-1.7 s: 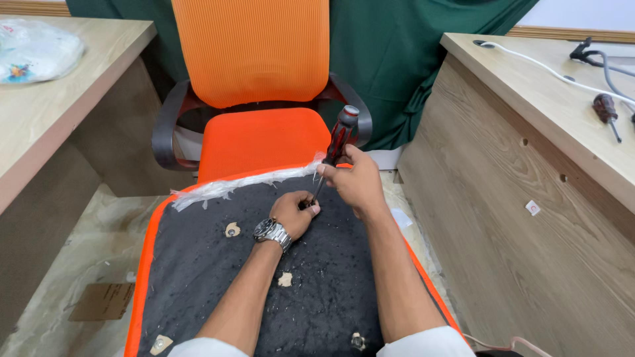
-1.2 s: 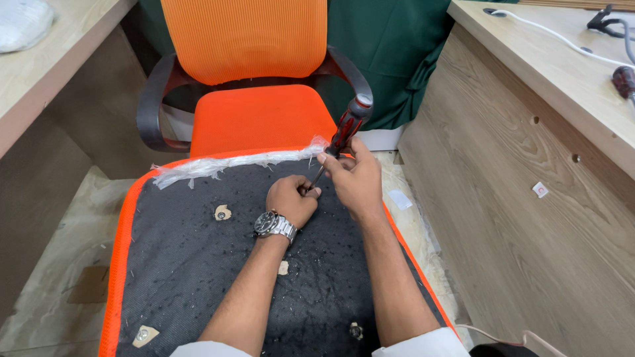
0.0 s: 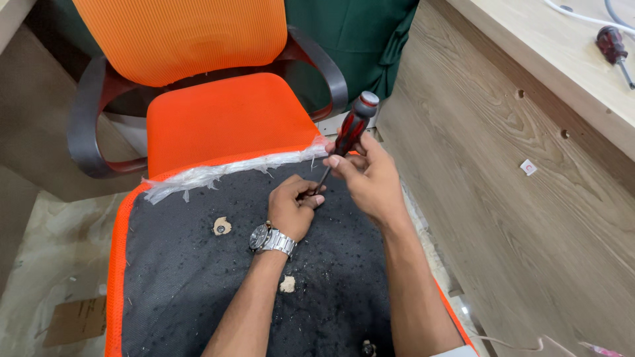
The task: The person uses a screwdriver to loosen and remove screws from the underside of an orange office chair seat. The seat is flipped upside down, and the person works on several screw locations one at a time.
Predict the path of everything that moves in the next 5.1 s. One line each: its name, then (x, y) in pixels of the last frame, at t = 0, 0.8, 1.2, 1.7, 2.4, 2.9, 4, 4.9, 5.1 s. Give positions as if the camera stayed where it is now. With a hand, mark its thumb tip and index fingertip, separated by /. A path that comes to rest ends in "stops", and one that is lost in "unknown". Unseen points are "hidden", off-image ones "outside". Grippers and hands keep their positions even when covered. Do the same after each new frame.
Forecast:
red and black long screwdriver: (348, 134) (341, 137) (337, 138) (299, 160) (365, 141) (353, 138) (328, 136) stops
left hand: (321, 199)/(322, 188) (330, 201)/(325, 196) (321, 200)/(319, 194) (319, 202)/(322, 187) (327, 202)/(328, 198) (322, 203)/(322, 197) (301, 198)/(301, 190) (305, 197)/(303, 190) (308, 194)/(300, 191)
right hand: (334, 159)/(339, 136) (322, 164)/(333, 140) (318, 168)/(323, 136) (303, 189)/(305, 159) (338, 160)/(355, 144) (326, 163)/(343, 146) (312, 162)/(319, 132) (316, 169)/(319, 140) (302, 161)/(314, 144)

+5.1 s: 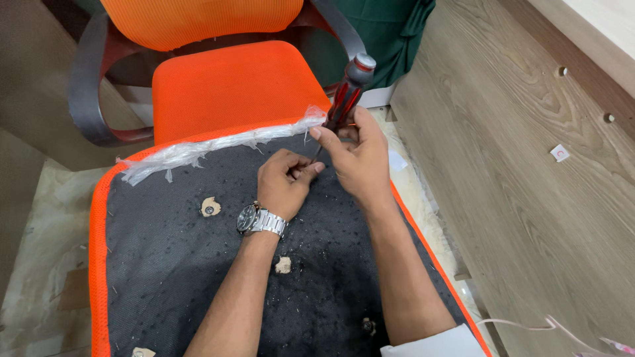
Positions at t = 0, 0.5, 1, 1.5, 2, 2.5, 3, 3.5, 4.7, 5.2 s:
red and black long screwdriver: (342, 103) (343, 107) (348, 113) (343, 110) (332, 111) (349, 115) (345, 119) stops
left hand: (320, 168)/(312, 164) (319, 171)/(312, 166) (317, 169)/(309, 165) (318, 170)/(310, 165) (314, 169)/(307, 165) (312, 172)/(307, 165) (311, 171)/(308, 166) (307, 171)/(308, 165) (306, 171)/(309, 165) (307, 182)/(311, 176)
right hand: (314, 131)/(327, 111) (315, 140)/(327, 118) (312, 138)/(329, 118) (316, 145)/(321, 121) (313, 143)/(321, 123) (320, 143)/(332, 119) (316, 147)/(330, 121) (313, 145)/(325, 125) (310, 153)/(320, 127) (322, 150)/(319, 140)

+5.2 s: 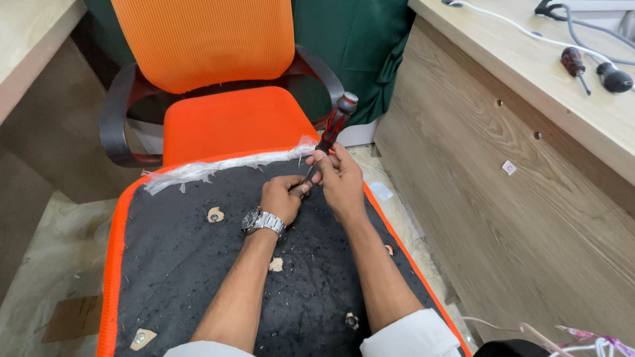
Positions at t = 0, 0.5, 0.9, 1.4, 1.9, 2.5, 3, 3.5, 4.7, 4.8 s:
red and black long screwdriver: (331, 131) (332, 139) (337, 150) (348, 154) (348, 147) (345, 146) (346, 137) (339, 147) (360, 147) (358, 148)
left hand: (305, 185)/(308, 181) (308, 195)/(309, 191) (309, 201)/(310, 194) (308, 197)/(309, 190) (311, 196)/(305, 190) (312, 195)/(310, 188) (313, 191)/(305, 183) (308, 190)/(305, 184) (306, 192)/(311, 185) (306, 192)/(311, 184)
right hand: (318, 154)/(315, 148) (318, 163)/(319, 156) (322, 172)/(324, 159) (324, 169)/(341, 156) (324, 159)/(337, 151) (319, 158)/(336, 149) (319, 153)/(331, 144) (314, 168)/(330, 151) (340, 157)/(351, 148) (338, 157)/(350, 146)

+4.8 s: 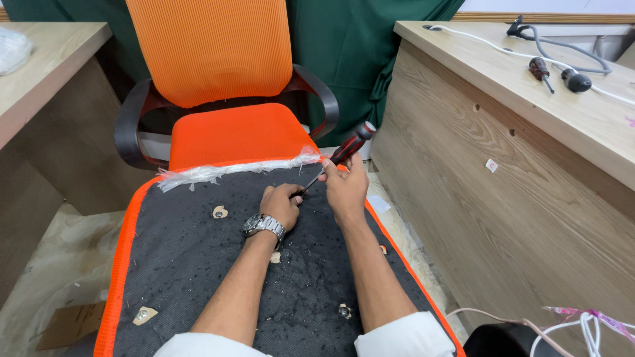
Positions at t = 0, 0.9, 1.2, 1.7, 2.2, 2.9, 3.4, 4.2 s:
red and black long screwdriver: (343, 153) (335, 148) (320, 147) (320, 145) (325, 151) (322, 152) (334, 150) (321, 146)
right hand: (326, 161)/(336, 152) (314, 160)/(329, 154) (305, 165)/(317, 152) (306, 164)/(315, 152) (306, 167)/(318, 155) (303, 165)/(316, 155) (311, 160)/(328, 156) (303, 165)/(318, 157)

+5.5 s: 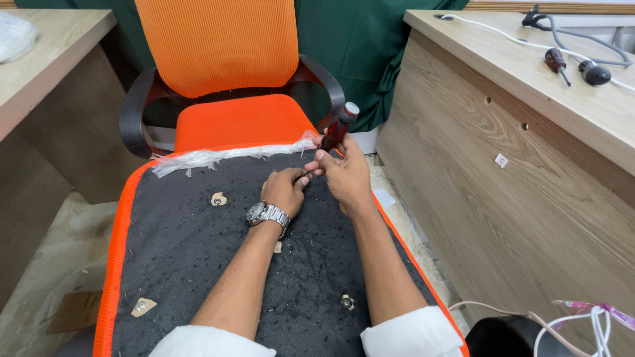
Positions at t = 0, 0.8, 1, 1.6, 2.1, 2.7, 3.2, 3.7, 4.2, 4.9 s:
right hand: (318, 152)/(325, 131) (310, 153)/(325, 148) (321, 151)/(333, 125) (320, 154)/(329, 136) (319, 151)/(327, 129) (322, 148)/(331, 132) (320, 147)/(335, 130) (321, 146)/(329, 131) (320, 149)/(329, 135) (323, 145)/(331, 137)

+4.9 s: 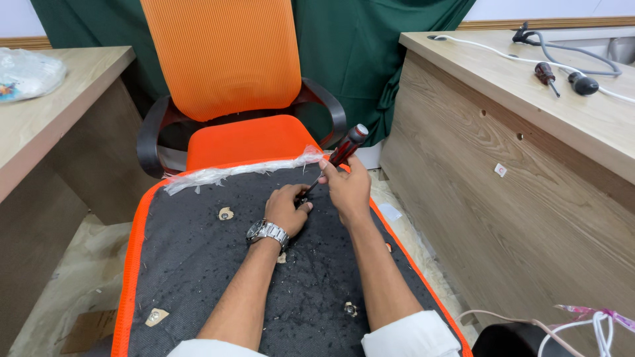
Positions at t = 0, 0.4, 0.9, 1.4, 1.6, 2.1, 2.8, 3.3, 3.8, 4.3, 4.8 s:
red and black long screwdriver: (340, 154) (331, 155) (338, 155) (333, 160) (337, 157) (332, 154) (333, 156) (325, 158) (329, 159) stops
right hand: (322, 163)/(330, 155) (313, 167)/(326, 164) (317, 165)/(330, 164) (309, 163)/(327, 168) (317, 168)/(329, 153) (317, 161)/(327, 147) (314, 165)/(328, 162) (307, 174)/(322, 166) (309, 174)/(325, 164) stops

